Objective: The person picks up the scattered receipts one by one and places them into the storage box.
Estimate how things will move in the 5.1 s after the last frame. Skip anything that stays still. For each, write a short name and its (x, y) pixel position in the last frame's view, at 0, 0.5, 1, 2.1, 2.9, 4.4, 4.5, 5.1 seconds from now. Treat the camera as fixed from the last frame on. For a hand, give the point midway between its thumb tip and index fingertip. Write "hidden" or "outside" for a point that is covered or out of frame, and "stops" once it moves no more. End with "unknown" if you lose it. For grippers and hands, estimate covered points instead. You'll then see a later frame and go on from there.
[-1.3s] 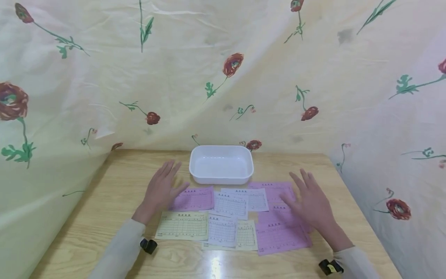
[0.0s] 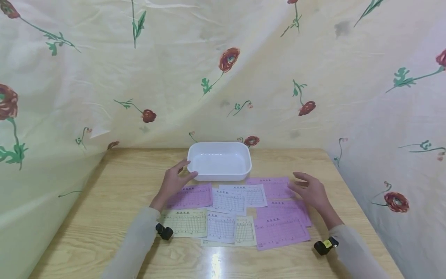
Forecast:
pink receipt: (270, 187) (270, 187) (270, 187) (273, 185) (284, 181) (287, 156) (286, 155) (269, 149)
right hand: (298, 178) (297, 180) (296, 182) (300, 182) (314, 176) (319, 152) (317, 151) (300, 146)

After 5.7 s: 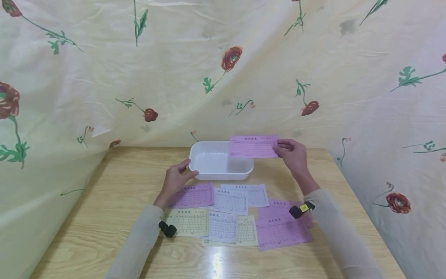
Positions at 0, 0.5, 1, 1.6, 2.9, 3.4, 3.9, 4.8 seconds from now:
pink receipt: (254, 146) (237, 147) (225, 150) (215, 156) (216, 164) stops
right hand: (282, 144) (264, 144) (251, 146) (240, 150) (245, 148) (273, 153) (304, 175) (317, 206)

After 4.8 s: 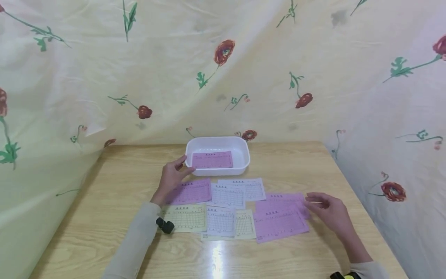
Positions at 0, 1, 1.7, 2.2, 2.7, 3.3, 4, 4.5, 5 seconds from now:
pink receipt: (282, 203) (282, 203) (279, 198) (286, 195) (299, 191) (301, 181) (281, 165) (265, 153) (248, 144)
right hand: (313, 199) (311, 201) (312, 200) (318, 196) (334, 193) (338, 184) (315, 165) (297, 152) (279, 144)

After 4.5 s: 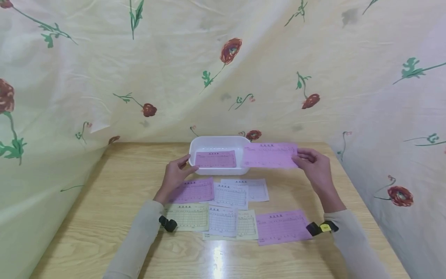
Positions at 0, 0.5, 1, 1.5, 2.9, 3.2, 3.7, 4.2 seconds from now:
pink receipt: (270, 155) (254, 146) (232, 143) (220, 145) (216, 158) stops
right hand: (302, 153) (284, 144) (261, 142) (246, 143) (242, 146) (249, 151) (272, 166) (296, 192)

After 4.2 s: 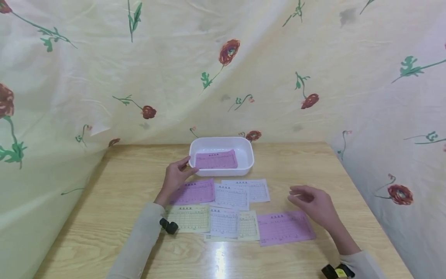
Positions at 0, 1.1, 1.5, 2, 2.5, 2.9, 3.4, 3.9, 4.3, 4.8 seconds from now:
pink receipt: (286, 228) (286, 228) (286, 228) (287, 227) (289, 228) (291, 221) (290, 206) (285, 191) (278, 176) (264, 160)
right hand: (296, 192) (312, 213) (311, 214) (309, 217) (312, 219) (319, 212) (321, 200) (317, 185) (309, 171) (295, 154)

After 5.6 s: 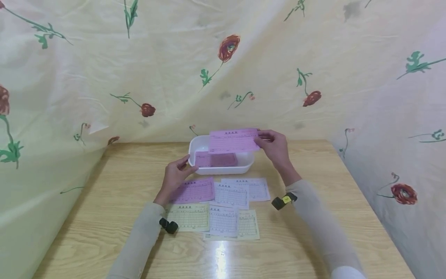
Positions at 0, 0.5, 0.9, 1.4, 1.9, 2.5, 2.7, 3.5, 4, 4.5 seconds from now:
pink receipt: (234, 141) (221, 145) (215, 151) (214, 154) (213, 157) stops
right hand: (263, 136) (247, 140) (240, 143) (237, 146) (235, 147) (249, 146) (260, 148) (279, 173) (276, 180) (275, 181)

